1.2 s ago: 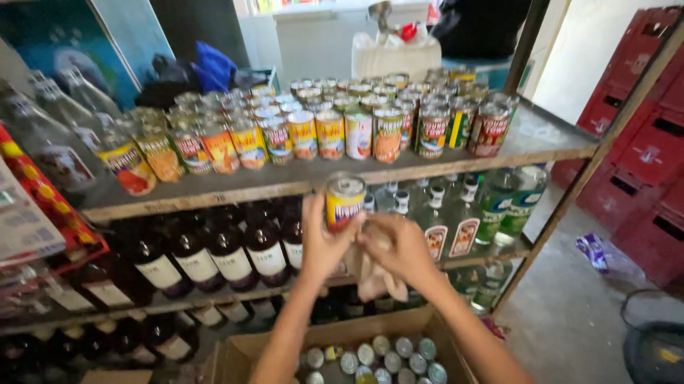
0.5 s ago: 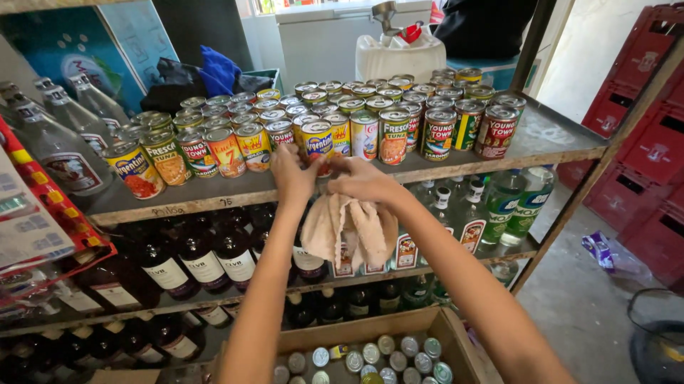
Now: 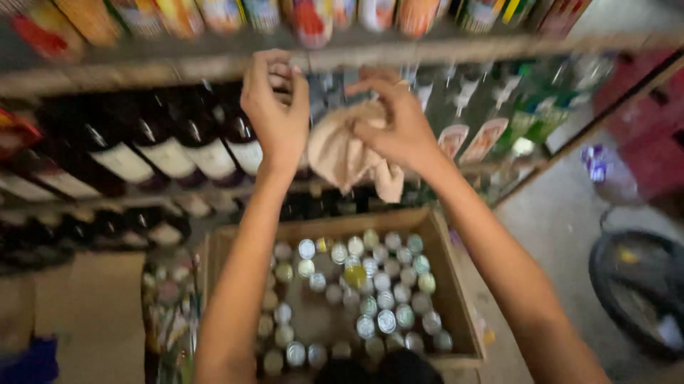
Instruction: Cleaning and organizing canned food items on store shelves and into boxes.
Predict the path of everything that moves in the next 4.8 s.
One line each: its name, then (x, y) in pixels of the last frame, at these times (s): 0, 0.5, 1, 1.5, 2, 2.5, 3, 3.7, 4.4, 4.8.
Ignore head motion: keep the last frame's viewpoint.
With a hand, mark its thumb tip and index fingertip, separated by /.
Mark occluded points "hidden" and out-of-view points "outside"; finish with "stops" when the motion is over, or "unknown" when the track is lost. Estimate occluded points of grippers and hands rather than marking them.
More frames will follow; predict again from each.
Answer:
beige cleaning cloth: (351, 149) (361, 253) (364, 275) (362, 249) (368, 243) (379, 242) (385, 232) (370, 209) (361, 225) (377, 212)
yellow and red food can: (323, 245) (323, 245) (325, 237) (334, 239) (346, 240) (361, 242) (366, 234) (365, 241) (359, 233) (355, 229)
left hand: (297, 67)/(287, 60) (350, 259)/(346, 255) (357, 250)/(345, 234) (360, 262)/(347, 237) (371, 249)/(356, 229) (377, 253)/(359, 230) (381, 251)/(359, 229) (346, 220)/(363, 218) (348, 225)/(353, 230) (341, 210)/(358, 213)
right hand: (354, 128)/(346, 98) (358, 243)/(364, 232) (356, 288)/(359, 262) (370, 249)/(370, 241) (356, 251)/(370, 243) (369, 249)/(383, 245) (377, 234)/(396, 236) (374, 220)/(366, 201) (369, 246)/(353, 226) (395, 214)/(391, 204)

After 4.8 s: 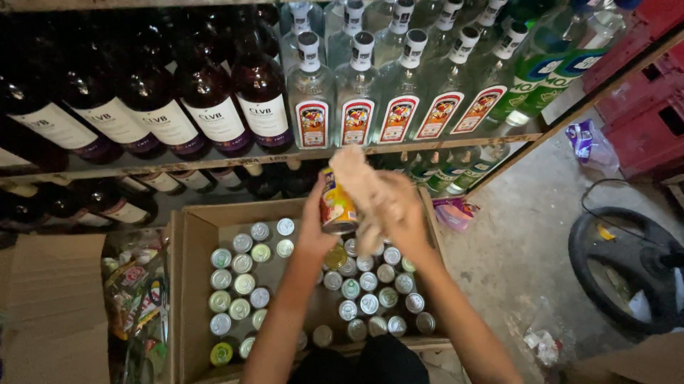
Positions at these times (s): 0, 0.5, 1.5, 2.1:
beige cleaning cloth: (361, 192) (329, 209) (352, 208) (361, 205)
yellow and red food can: (338, 206) (331, 187) (329, 201) (323, 189)
left hand: (321, 184)/(339, 185) (305, 199)/(328, 189) (314, 191)/(339, 188) (302, 176)/(327, 177)
right hand: (381, 194)/(375, 182) (344, 222)/(330, 207) (337, 233)/(346, 209) (355, 219)/(362, 204)

